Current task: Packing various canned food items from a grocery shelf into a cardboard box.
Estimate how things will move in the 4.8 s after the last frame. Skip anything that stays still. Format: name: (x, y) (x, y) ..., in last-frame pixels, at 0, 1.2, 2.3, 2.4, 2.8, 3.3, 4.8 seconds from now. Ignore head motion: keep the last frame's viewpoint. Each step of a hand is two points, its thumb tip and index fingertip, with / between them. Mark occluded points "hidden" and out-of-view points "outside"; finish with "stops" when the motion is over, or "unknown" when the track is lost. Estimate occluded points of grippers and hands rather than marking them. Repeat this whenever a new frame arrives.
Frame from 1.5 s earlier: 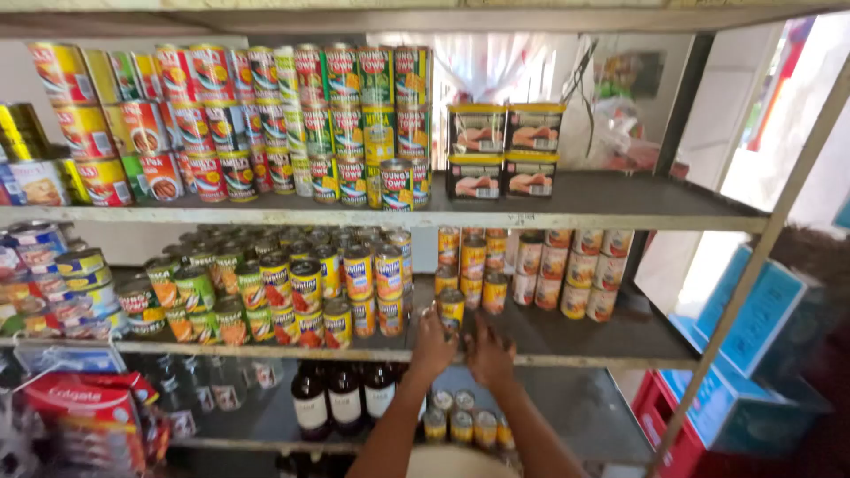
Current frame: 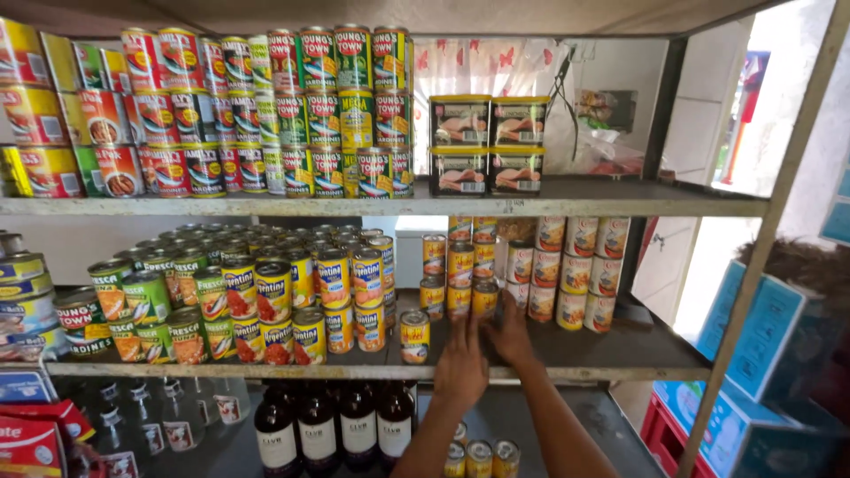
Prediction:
small yellow can: (486, 300) (446, 326) stops
small yellow can: hidden (476, 296) (483, 307) (488, 310) (495, 327) (487, 325) (453, 336)
small yellow can: hidden (479, 262) (486, 276) (489, 281) (500, 292) (542, 300) hidden
left hand: (482, 358)/(469, 314) (468, 355)/(471, 331) (494, 349)/(458, 299) (500, 345)/(458, 298) (515, 346)/(478, 315) (499, 346)/(475, 294) (498, 327)/(487, 300)
right hand: (484, 324)/(506, 289) (468, 348)/(468, 306) (480, 317)/(490, 293) (486, 323)/(494, 299) (502, 333)/(510, 279) (531, 313)/(543, 279) (481, 322)/(487, 297)

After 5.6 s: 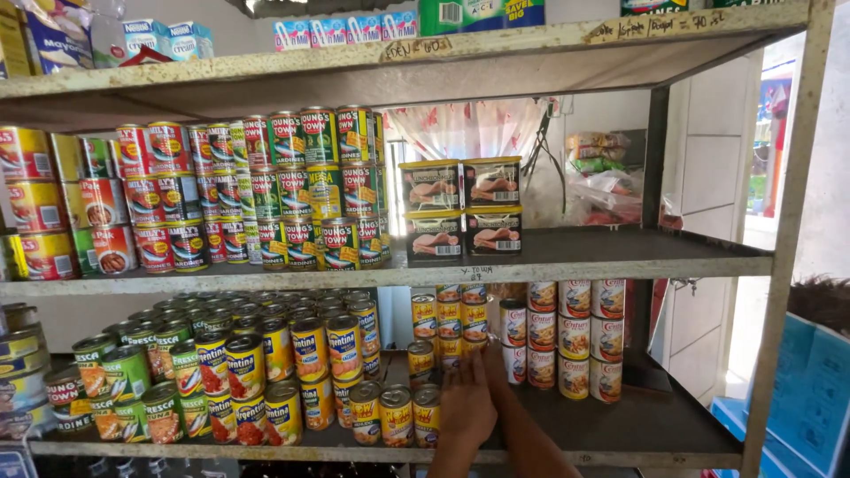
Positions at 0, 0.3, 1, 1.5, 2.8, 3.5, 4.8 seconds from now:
small yellow can: hidden hidden (488, 404) (491, 411) hidden (492, 399) outside
small yellow can: hidden hidden (489, 303) (488, 306) (519, 400) hidden (533, 419)
small yellow can: hidden hidden (490, 356) (497, 364) (552, 397) (560, 413) (560, 413)
left hand: (481, 390)/(471, 347) (482, 377)/(463, 332) (501, 336)/(442, 304) (506, 316)/(470, 281) (527, 397)/(518, 369) (496, 422)/(477, 363) outside
right hand: (445, 339)/(460, 315) (459, 354)/(471, 333) (489, 407)/(507, 355) (482, 387)/(504, 347) (539, 425)/(546, 370) (491, 433)/(501, 365) outside

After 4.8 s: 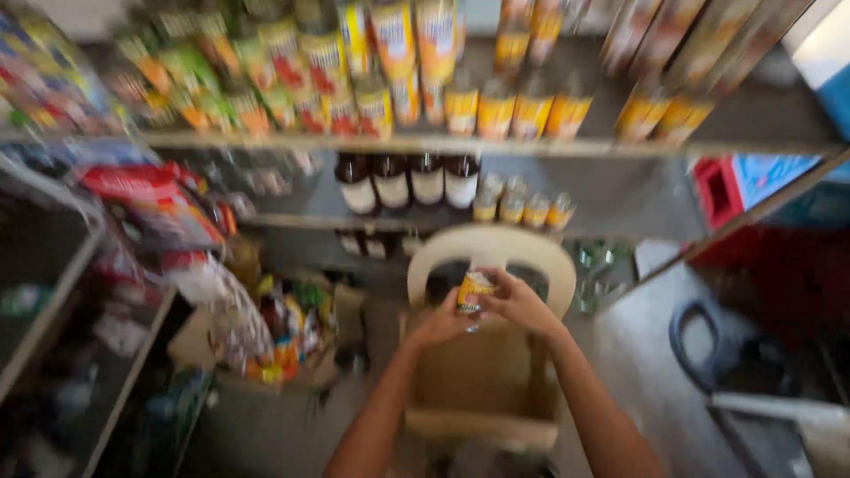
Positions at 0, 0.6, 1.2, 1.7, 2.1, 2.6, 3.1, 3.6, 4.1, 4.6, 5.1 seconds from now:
small yellow can: (568, 112) (568, 112) (568, 112) (568, 112) (568, 112) (568, 112) (590, 129) (606, 140) (541, 254) (476, 335) (460, 317)
small yellow can: (473, 293) (465, 325) (427, 301) (426, 307) stops
left hand: (480, 312)/(476, 289) (438, 358)/(437, 342) (443, 332)/(445, 317) (435, 329)/(431, 309) (446, 331)/(443, 309) (533, 233)/(542, 196) (569, 189)/(577, 137) (572, 192)/(578, 144) (531, 280)/(523, 243) (449, 356)/(447, 339) (441, 346)/(435, 326)
right hand: (476, 298)/(474, 276) (470, 345)/(483, 316) (442, 331)/(440, 303) (449, 339)/(446, 304) (450, 330)/(449, 303) (541, 233)/(547, 188) (588, 148)/(632, 97) (592, 153)/(629, 124) (539, 265)/(553, 243) (472, 345)/(486, 322) (456, 325)/(467, 306)

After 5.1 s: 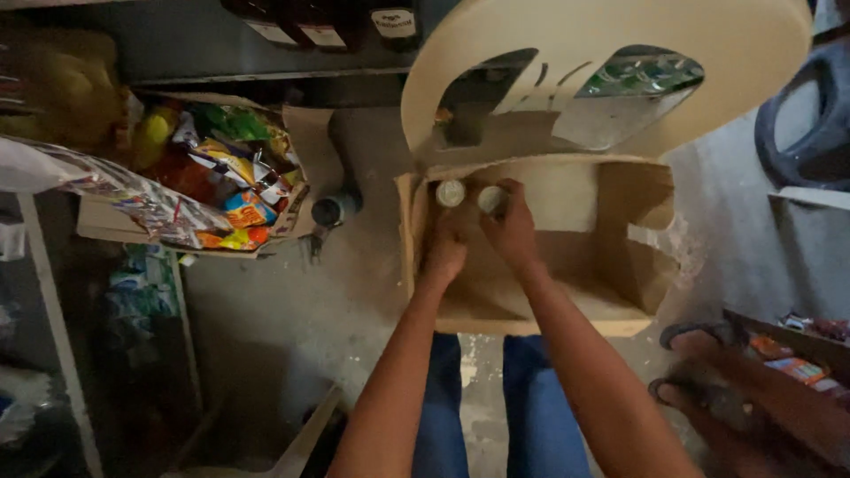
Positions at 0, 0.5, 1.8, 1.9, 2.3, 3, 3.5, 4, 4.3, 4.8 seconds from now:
small yellow can: hidden hidden hidden hidden hidden (508, 279) (521, 241) (492, 249) stops
small yellow can: (491, 200) (476, 185) hidden hidden hidden (468, 254) stops
right hand: (485, 213)/(502, 180) (470, 227)/(479, 177) unknown

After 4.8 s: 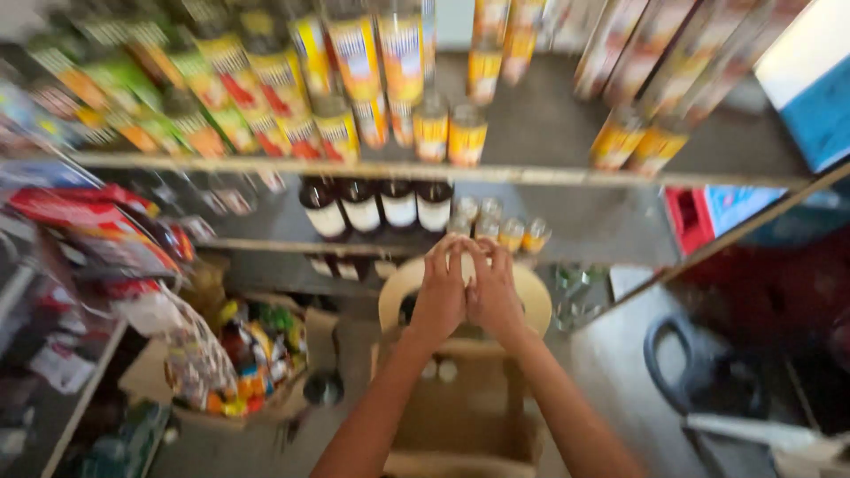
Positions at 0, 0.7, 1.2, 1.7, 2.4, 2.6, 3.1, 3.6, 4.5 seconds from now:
small yellow can: (466, 135) (452, 145) (475, 192) (477, 348) (487, 375) (476, 368) (473, 384) stops
left hand: (463, 282)/(459, 239) (451, 199)/(438, 151) (499, 223)/(457, 171) (473, 373)/(464, 332) (454, 405)/(457, 365) (457, 396)/(463, 365) (461, 390)/(459, 363) (473, 345)/(467, 309) (405, 189)/(403, 126)
right hand: (475, 282)/(467, 238) (450, 159)/(466, 113) (482, 181)/(520, 136) (474, 348)/(480, 323) (475, 373)/(480, 348) (464, 377)/(473, 345) (471, 400)/(473, 374) (482, 347)/(475, 309) (440, 172)/(423, 105)

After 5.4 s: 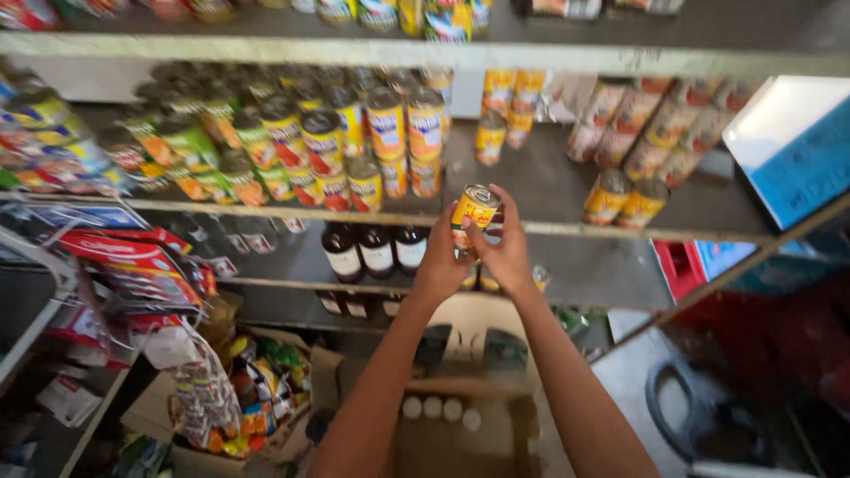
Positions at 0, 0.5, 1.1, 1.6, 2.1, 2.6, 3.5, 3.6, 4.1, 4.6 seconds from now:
small yellow can: (474, 216) (502, 348) (507, 389) (493, 370) (496, 393) (499, 424) stops
tall yellow-orange Argentina can: (425, 126) (425, 126) (425, 126) (425, 126) (425, 126) (425, 126) (422, 130) (416, 134) (419, 191) (437, 374)
left hand: (476, 253)/(452, 204) (497, 377)/(492, 335) (481, 399)/(482, 399) (474, 390)/(473, 380) (481, 406)/(476, 384) (446, 288)/(451, 255) (427, 174)/(436, 165) (425, 176)/(434, 166) (396, 184)/(433, 181) (426, 345)/(442, 355)
right hand: (466, 224)/(492, 186) (498, 350)/(513, 337) (504, 399)/(509, 375) (499, 398)/(498, 358) (491, 402)/(486, 368) (460, 291)/(456, 254) (425, 150)/(452, 114) (427, 152)/(450, 119) (427, 206)/(464, 163) (450, 384)/(448, 348)

